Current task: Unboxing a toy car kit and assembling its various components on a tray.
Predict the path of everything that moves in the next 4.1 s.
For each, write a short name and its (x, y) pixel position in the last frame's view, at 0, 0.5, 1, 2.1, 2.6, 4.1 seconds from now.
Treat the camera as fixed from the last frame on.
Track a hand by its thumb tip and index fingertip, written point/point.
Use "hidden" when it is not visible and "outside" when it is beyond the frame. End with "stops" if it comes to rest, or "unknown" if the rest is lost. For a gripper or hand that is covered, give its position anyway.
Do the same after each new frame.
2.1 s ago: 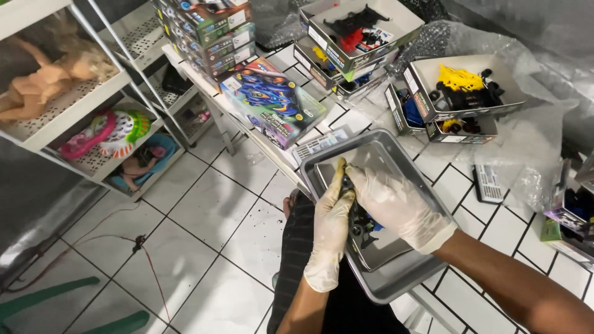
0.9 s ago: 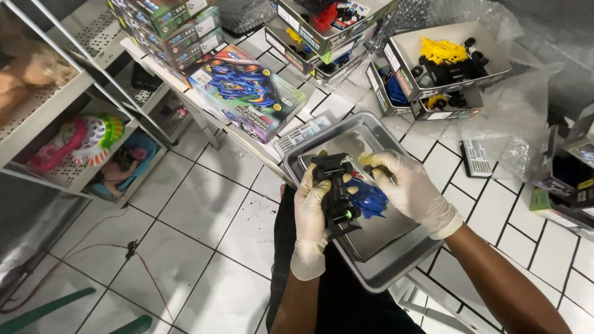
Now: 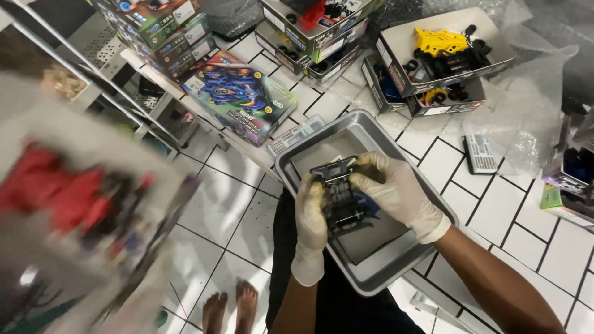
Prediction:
black toy car chassis: (340, 195) (350, 195) (351, 199) (339, 201) (348, 196) (349, 217)
black wheel with metal axle: hidden hidden (373, 183) (392, 149) (373, 178) (342, 186)
left hand: (326, 179)/(332, 162) (338, 184)/(334, 180) (337, 185)/(331, 182) (311, 182)/(310, 192) (331, 181)/(332, 180) (325, 192)/(331, 184)
right hand: (344, 176)/(349, 167) (346, 188)/(347, 178) (359, 181)/(358, 176) (380, 152)/(376, 144) (373, 174)/(366, 174) (336, 192)/(333, 180)

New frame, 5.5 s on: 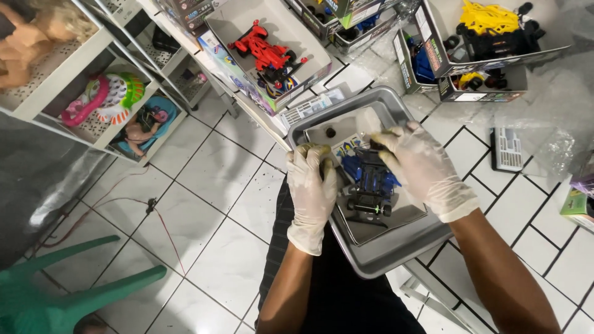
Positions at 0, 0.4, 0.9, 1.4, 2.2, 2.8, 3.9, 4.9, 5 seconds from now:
black toy car chassis: (371, 184) (374, 180) (366, 174) (365, 172) (361, 153) (307, 150) (348, 132) (353, 168) (356, 152)
left hand: (328, 164)/(326, 155) (351, 169)/(346, 158) (356, 172)/(351, 164) (358, 168)/(352, 164) (357, 170)/(344, 147) (321, 161)/(314, 146) (354, 171)/(348, 172) (354, 171)/(346, 168) (363, 178)/(346, 171)
right hand: (379, 153)/(377, 139) (389, 157)/(385, 147) (377, 161)/(393, 130) (372, 161)/(378, 157) (386, 163)/(385, 151) (401, 159)/(393, 152) (379, 151)/(381, 150) (401, 159)/(398, 144) (406, 161)/(396, 151)

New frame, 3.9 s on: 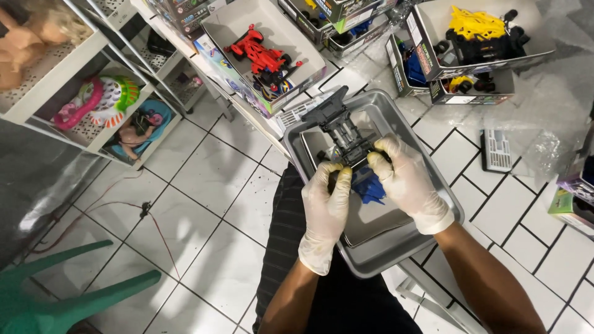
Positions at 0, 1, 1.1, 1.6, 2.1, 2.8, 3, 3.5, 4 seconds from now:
black toy car chassis: (342, 133) (348, 168) (351, 152) (357, 151) stops
small wheel with black tire: hidden hidden hidden (373, 172) (361, 176) (361, 174) (361, 174) (366, 173) (366, 173)
left hand: (348, 171)/(343, 172) (348, 171)/(340, 168) (357, 178)/(341, 172) (366, 183)/(363, 176) (359, 182)/(353, 185) (358, 177)/(351, 179) (358, 177)/(351, 178) (363, 177)/(358, 179) (362, 178)/(357, 178)
right hand: (373, 151)/(374, 151) (394, 159)/(391, 144) (399, 161)/(389, 151) (365, 180)/(366, 159) (358, 187)/(359, 164) (363, 173)/(369, 166) (361, 174)/(369, 169) (366, 174)/(372, 166) (370, 175)/(373, 167)

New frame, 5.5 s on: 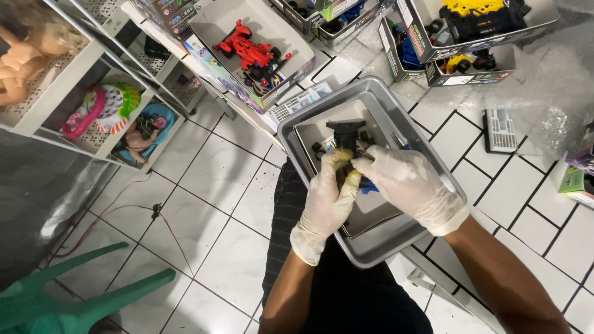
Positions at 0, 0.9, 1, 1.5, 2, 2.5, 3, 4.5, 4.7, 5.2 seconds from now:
black toy car chassis: (346, 139) (346, 139) (346, 139) (346, 139) (346, 139) (346, 139) (342, 146) (339, 147) (341, 145) (334, 135)
blue toy car body shell: (368, 185) (368, 185) (368, 185) (368, 185) (368, 185) (368, 185) (368, 185) (372, 176) (368, 179) (373, 165)
small wheel with black tire: (354, 165) (354, 167) (356, 165) (359, 171) (366, 169) hidden hidden hidden hidden hidden
left hand: (360, 173)/(351, 155) (346, 170)/(349, 155) (349, 173)/(347, 163) (356, 174)/(350, 172) (364, 174)/(358, 174) (332, 157)/(328, 148) (343, 170)/(334, 151) (347, 183)/(345, 148) (350, 182)/(342, 148) (334, 164)/(325, 142)
right hand: (356, 169)/(361, 167) (346, 175)/(357, 158) (353, 170)/(364, 156) (360, 169)/(365, 164) (372, 168)/(371, 164) (389, 160)/(378, 155) (359, 190)/(364, 173) (374, 178)/(373, 155) (370, 196)/(373, 166) (381, 166)/(383, 161)

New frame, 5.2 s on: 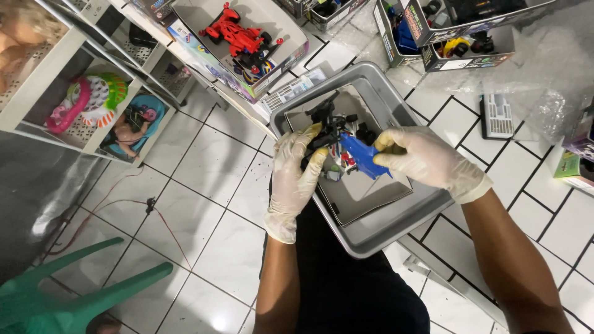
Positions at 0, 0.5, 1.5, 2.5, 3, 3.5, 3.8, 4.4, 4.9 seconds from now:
black toy car chassis: (324, 125) (315, 122) (315, 129) (322, 127) (322, 127) (322, 127) (322, 127) (337, 148) (330, 132)
blue toy car body shell: (365, 156) (373, 154) (359, 179) (373, 184) stops
blue-rimmed wheel with axle: hidden hidden hidden (353, 159) (347, 143) (360, 145) (359, 135) (358, 120) (357, 109)
left hand: (326, 154)/(316, 132) (314, 147)/(305, 122) (327, 150)/(310, 127) (367, 180)/(350, 143) (360, 152)/(352, 143) (376, 162)/(367, 157) (400, 182)/(385, 189) (326, 142)/(320, 128) (354, 135)/(344, 118)
right hand: (375, 155)/(377, 150) (384, 146)/(376, 138) (364, 172)/(358, 160) (360, 168)/(364, 151) (360, 150)/(365, 135) (375, 154)/(379, 145) (386, 191)/(391, 180) (366, 154)/(365, 139) (352, 119)/(362, 97)

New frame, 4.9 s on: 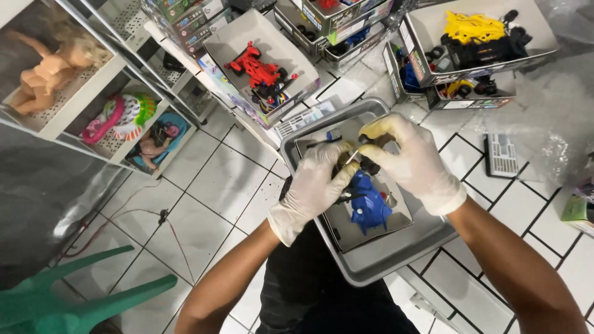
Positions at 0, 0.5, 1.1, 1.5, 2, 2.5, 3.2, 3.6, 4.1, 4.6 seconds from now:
blue-rimmed wheel with axle: (362, 142) (351, 160) (343, 161) (355, 185) (349, 182) (342, 179) (350, 183) (354, 182) stops
left hand: (358, 165)/(350, 149) (355, 178)/(354, 180) (357, 183)/(340, 168) (368, 205)/(351, 188) (349, 208)/(333, 191) (333, 189)/(338, 188) (346, 183)/(341, 186) (349, 182)/(342, 186) (351, 181)/(345, 182) (352, 186)/(347, 186)
right hand: (357, 150)/(367, 131) (369, 163)/(357, 154) (363, 190)/(359, 169) (364, 188)/(361, 192) (407, 179)/(389, 165) (343, 187)/(344, 178) (352, 184)/(356, 177) (354, 184)/(359, 175) (356, 182)/(360, 176) (363, 184)/(360, 174)

